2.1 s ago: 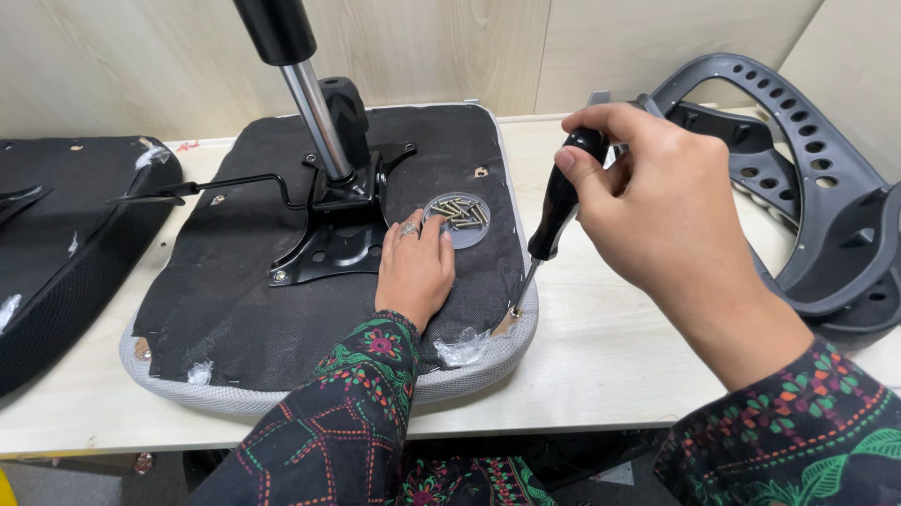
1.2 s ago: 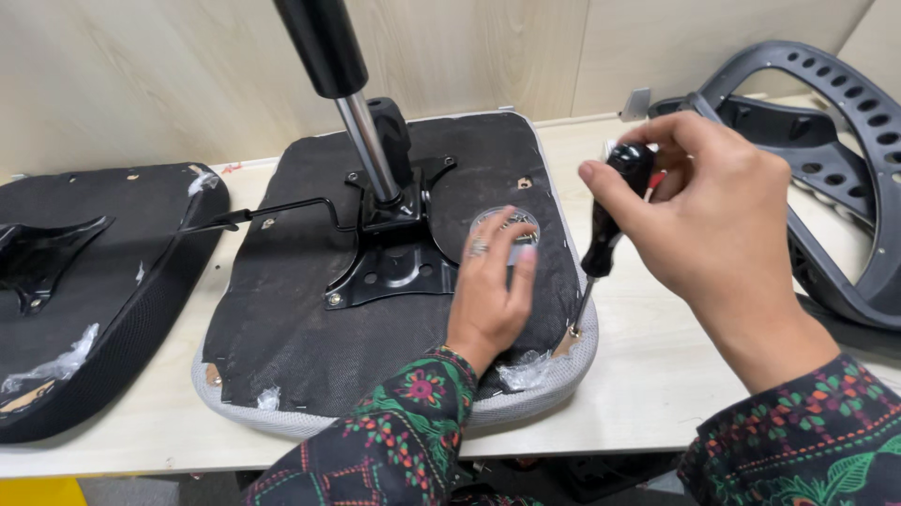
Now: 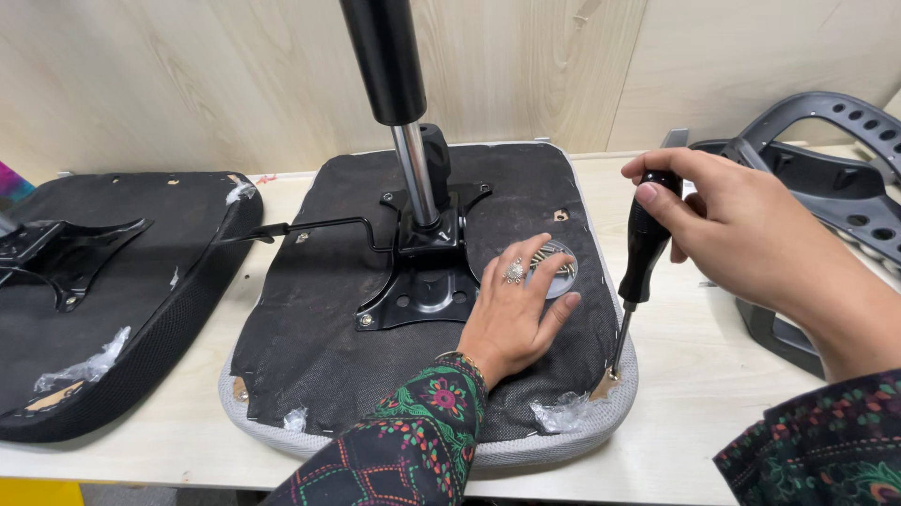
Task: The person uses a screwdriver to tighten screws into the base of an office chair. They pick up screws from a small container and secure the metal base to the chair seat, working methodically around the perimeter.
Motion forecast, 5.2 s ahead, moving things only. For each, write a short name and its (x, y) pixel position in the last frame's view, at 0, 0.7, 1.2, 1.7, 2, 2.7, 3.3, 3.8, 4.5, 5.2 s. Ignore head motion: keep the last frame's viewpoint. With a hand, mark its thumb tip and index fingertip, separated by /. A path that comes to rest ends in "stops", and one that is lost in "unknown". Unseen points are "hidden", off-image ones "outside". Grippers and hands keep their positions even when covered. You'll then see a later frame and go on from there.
black-handled screwdriver: (639, 267) (660, 279) (661, 284) (678, 295) (664, 297) (685, 294) (669, 296) (673, 300) (756, 191) (571, 311)
left hand: (577, 298)/(569, 260) (580, 310)/(564, 276) (579, 308)/(562, 275) (579, 307)/(558, 274) (577, 304)/(556, 272) (572, 297)/(549, 272) (568, 299)/(547, 278) (570, 300)/(549, 277) (519, 281)/(516, 259) (541, 290)/(545, 267)
right hand: (642, 195)/(638, 183) (680, 215)/(681, 184) (683, 244)/(674, 209) (685, 255)/(738, 218) (691, 241)/(663, 219) (701, 240)/(745, 218) (700, 250)/(692, 233) (713, 265)/(708, 234) (784, 184)/(834, 135) (516, 381)/(513, 346)

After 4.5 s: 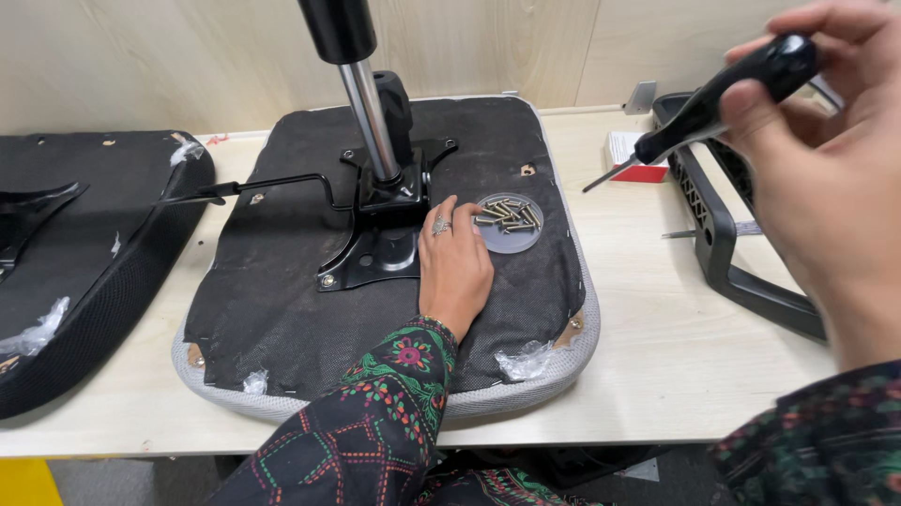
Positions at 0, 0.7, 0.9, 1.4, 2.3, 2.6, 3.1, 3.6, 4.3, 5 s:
black-handled screwdriver: (697, 118) (527, 259) (525, 255) (511, 252) (511, 252) (511, 252) (511, 252) (511, 252) (501, 258) (634, 59)
left hand: (475, 231)/(473, 209) (497, 240)/(502, 217) (515, 234)/(511, 220) (511, 215)/(498, 212) (484, 170)/(499, 147) (490, 182)/(515, 170) (495, 184)/(522, 177) (493, 184)/(518, 181) (536, 163)/(535, 134) (531, 157)/(524, 155)
right hand: (721, 103)/(768, 48) (472, 327)/(468, 291) (463, 305)/(477, 274) (492, 196)/(501, 212) (542, 135)/(533, 141) (540, 145)/(535, 153) (528, 150)/(526, 155) (537, 150)/(530, 150) (488, 289)/(457, 248) (631, 11)/(652, 5)

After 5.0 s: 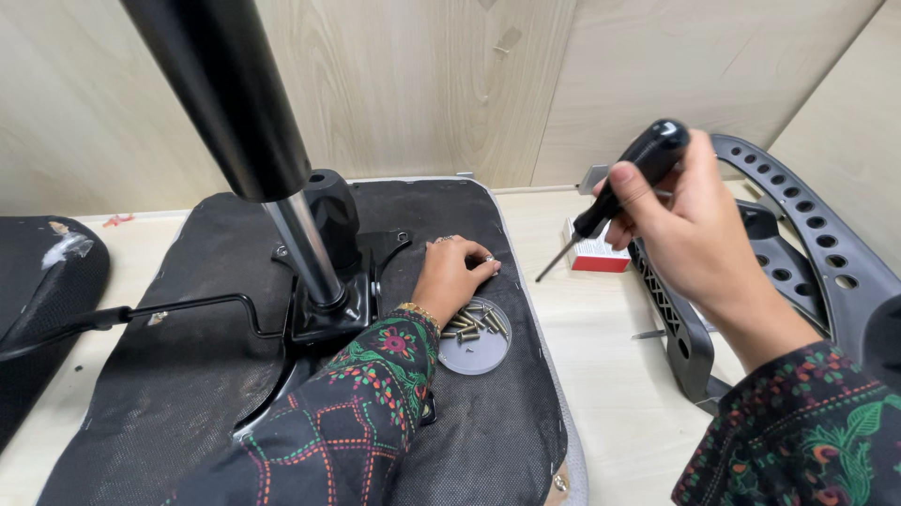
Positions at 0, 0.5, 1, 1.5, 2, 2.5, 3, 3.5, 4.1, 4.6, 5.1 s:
black-handled screwdriver: (614, 197) (591, 170) (586, 158) (549, 172) (533, 170) (532, 170) (532, 171) (523, 172) (503, 175) (496, 184) (493, 179)
right hand: (618, 165)/(637, 154) (590, 169)/(645, 102) (587, 142)/(649, 87) (542, 160)/(588, 96) (526, 159)/(566, 91) (523, 159)/(560, 92) (527, 154)/(568, 87) (507, 153)/(551, 96) (507, 141)/(521, 98) (502, 157)/(479, 120) (486, 135)/(474, 104)

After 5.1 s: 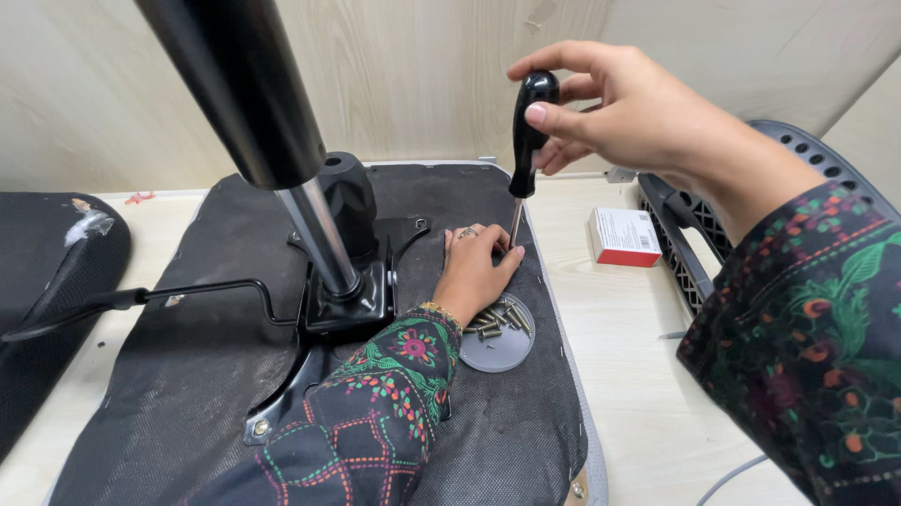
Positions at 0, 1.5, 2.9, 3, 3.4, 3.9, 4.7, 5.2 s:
black-handled screwdriver: (525, 162) (551, 157) (517, 156) (513, 158) (521, 156) (531, 158) (535, 152) (527, 153)
left hand: (522, 251)/(507, 251) (523, 254)/(514, 251) (518, 264)/(514, 248) (517, 266)/(513, 252) (516, 270)/(512, 251) (515, 270)/(510, 250) (513, 273)/(515, 249) (511, 264)/(504, 246)
right hand: (523, 112)/(509, 77) (557, 112)/(587, 65) (528, 101)/(517, 60) (518, 110)/(521, 68) (527, 102)/(515, 49) (539, 115)/(552, 46) (548, 107)/(548, 55) (550, 95)/(547, 53)

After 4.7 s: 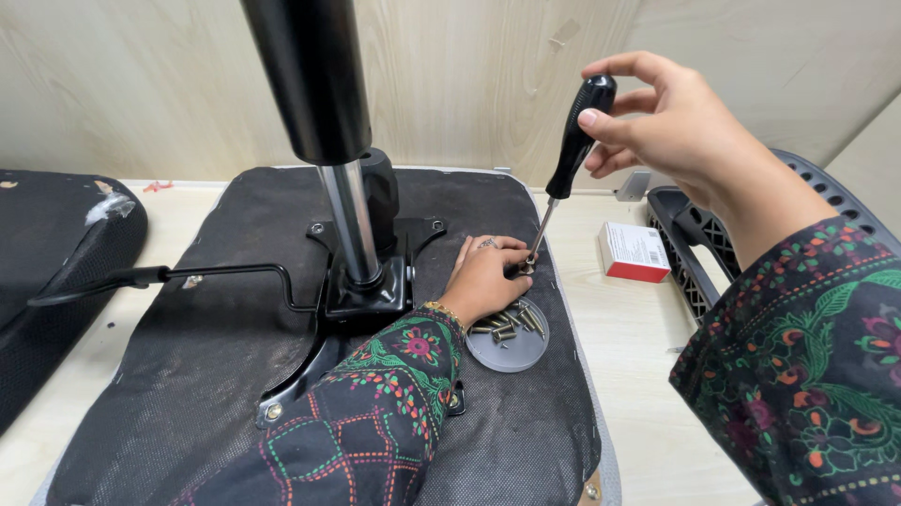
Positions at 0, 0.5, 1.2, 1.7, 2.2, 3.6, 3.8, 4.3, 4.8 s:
black-handled screwdriver: (569, 163) (560, 164) (549, 165) (547, 164) (546, 163) (560, 163) stops
left hand: (530, 283)/(532, 260) (529, 273)/(522, 256) (525, 260)/(530, 262) (530, 263)/(527, 259) (525, 261)/(531, 256) (533, 278)/(528, 259) stops
right hand: (587, 120)/(588, 75) (589, 109)/(586, 73) (563, 110)/(567, 72) (566, 102)/(550, 68) (564, 106)/(553, 68) (576, 90)/(605, 73) (586, 96)/(578, 65) (586, 100)/(580, 67) (581, 107)/(578, 62)

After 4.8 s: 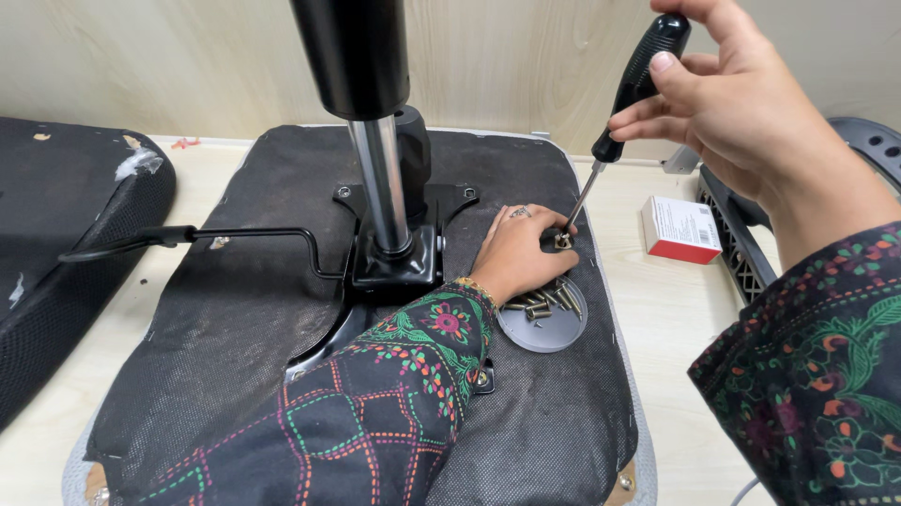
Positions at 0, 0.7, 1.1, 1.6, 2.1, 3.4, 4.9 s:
left hand: (573, 258)/(568, 235) (573, 257)/(560, 233) (573, 256)/(566, 238) (573, 256)/(560, 224) (572, 256)/(561, 229) (559, 232)/(562, 220) (538, 227)/(550, 186)
right hand: (656, 59)/(656, 3) (665, 44)/(658, 6) (657, 51)/(669, 4) (643, 49)/(682, 17) (638, 65)/(682, 23) (631, 48)/(667, 16) (634, 70)/(656, 33)

